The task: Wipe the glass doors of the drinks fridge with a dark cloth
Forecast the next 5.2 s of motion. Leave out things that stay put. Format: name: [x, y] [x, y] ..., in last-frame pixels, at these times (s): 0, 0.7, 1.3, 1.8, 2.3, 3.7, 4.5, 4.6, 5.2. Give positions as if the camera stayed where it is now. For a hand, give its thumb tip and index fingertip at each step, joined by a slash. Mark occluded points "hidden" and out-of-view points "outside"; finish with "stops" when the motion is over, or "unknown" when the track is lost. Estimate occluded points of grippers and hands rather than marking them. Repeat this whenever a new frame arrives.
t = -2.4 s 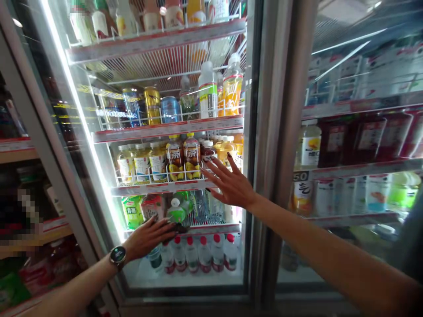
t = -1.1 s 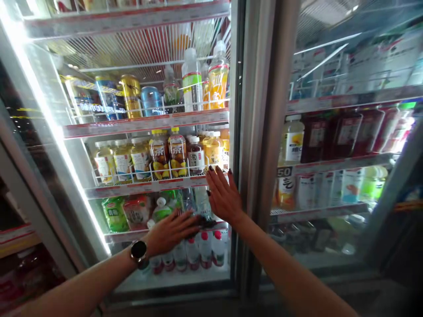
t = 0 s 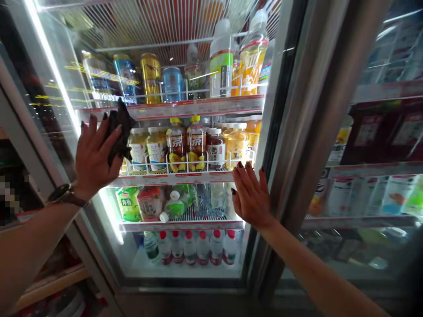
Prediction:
dark cloth: [119, 130] [141, 125] [199, 155] [205, 229] [199, 236] [141, 225] [160, 193] [152, 144] [192, 187]
left hand: [125, 158]/[123, 133] [151, 154]/[141, 121] [183, 178]/[202, 162] [181, 230]/[203, 228] [175, 242]/[192, 238] [124, 232]/[145, 227] [150, 207]/[162, 198] [153, 171]/[159, 153] [176, 205]/[193, 198]

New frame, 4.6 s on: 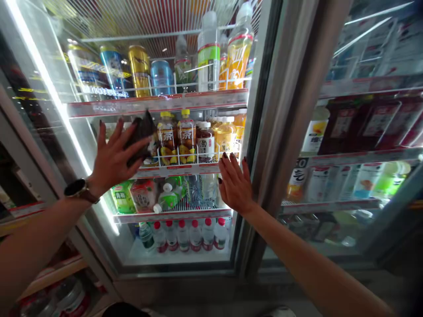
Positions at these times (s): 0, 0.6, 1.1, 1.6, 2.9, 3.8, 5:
dark cloth: [141, 137] [181, 178] [199, 217] [206, 179] [155, 176] [128, 205] [159, 210]
left hand: [143, 164]/[148, 146] [167, 195]/[182, 188] [181, 222]/[199, 219] [191, 197]/[207, 188] [147, 193]/[159, 184] [121, 214]/[133, 205] [159, 222]/[164, 208]
right hand: [220, 180]/[220, 163] [220, 180]/[220, 162] [220, 179]/[221, 161] [221, 179]/[221, 161] [221, 181]/[219, 163] [220, 181]/[218, 164] [199, 195]/[206, 176]

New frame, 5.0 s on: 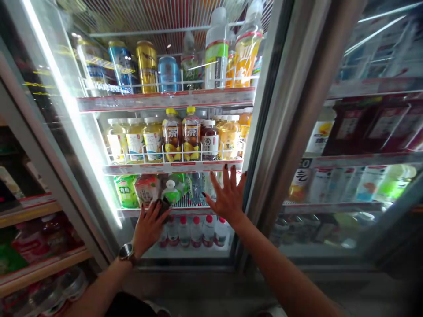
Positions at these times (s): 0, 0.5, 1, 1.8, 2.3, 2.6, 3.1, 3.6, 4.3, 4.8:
dark cloth: [163, 206] [174, 160] [188, 146] [171, 148] [154, 158] [157, 180] [113, 144] [119, 174] [111, 166] [154, 204]
left hand: [162, 217]/[168, 204] [182, 179]/[185, 161] [189, 172]/[197, 152] [180, 173]/[188, 154] [154, 182]/[169, 170] [162, 203]/[172, 190] [132, 158]/[115, 133] [127, 193]/[127, 175] [122, 179]/[112, 160] [153, 216]/[159, 204]
right hand: [203, 192]/[210, 173] [205, 191]/[211, 174] [209, 191]/[212, 175] [214, 190]/[213, 175] stops

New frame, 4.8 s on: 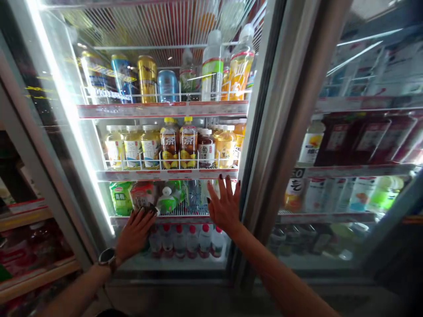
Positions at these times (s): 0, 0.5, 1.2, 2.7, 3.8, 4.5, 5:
dark cloth: [149, 211] [167, 184] [192, 201] [177, 223] [118, 203] [139, 175] [132, 175]
left hand: [148, 223]/[155, 211] [170, 205]/[173, 188] [185, 213]/[198, 200] [160, 225]/[178, 225] [126, 212]/[124, 198] [152, 188]/[144, 167] [141, 201]/[124, 184]
right hand: [209, 200]/[209, 184] [210, 199]/[208, 184] [221, 195]/[226, 179] [221, 196]/[226, 180] [221, 197]/[226, 181] [205, 200]/[211, 183] [132, 209]/[127, 183]

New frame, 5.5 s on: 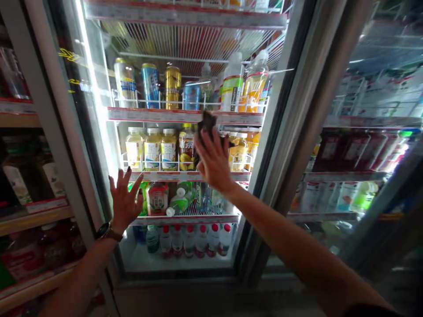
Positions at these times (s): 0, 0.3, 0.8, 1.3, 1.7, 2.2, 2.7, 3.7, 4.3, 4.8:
dark cloth: [208, 132] [167, 165] [218, 130] [175, 195] [190, 190] [251, 157] [203, 226] [169, 196] [160, 197] [210, 129]
left hand: [141, 193]/[142, 177] [143, 193]/[143, 178] [141, 194]/[143, 179] [140, 194]/[143, 180] [141, 194]/[143, 180] [141, 194]/[143, 179] [142, 193]/[143, 179] [148, 199]/[155, 186] stops
right hand: [201, 161]/[195, 139] [173, 188]/[168, 170] [204, 157]/[202, 132] [197, 210]/[179, 204] [203, 209]/[190, 197] [244, 176]/[243, 157] [221, 236]/[206, 231] [190, 212]/[171, 205] [176, 218]/[160, 206] [212, 157]/[202, 135]

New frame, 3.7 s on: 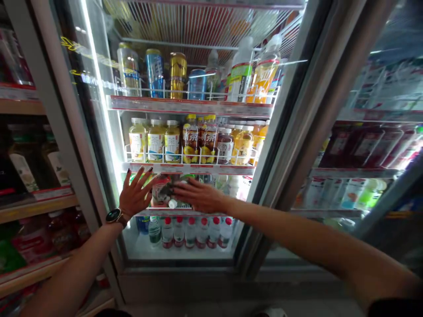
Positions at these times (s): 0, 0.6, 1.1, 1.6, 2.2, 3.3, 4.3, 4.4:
dark cloth: [172, 188] [163, 189] [216, 119] [190, 189] [271, 131] [227, 154] [168, 164] [159, 195]
right hand: [192, 203]/[174, 197] [179, 209]/[163, 197] [216, 148]/[207, 126] [200, 207]/[188, 195] [258, 152]/[264, 128] [217, 175]/[221, 153] [171, 192]/[164, 172] [169, 216]/[158, 201]

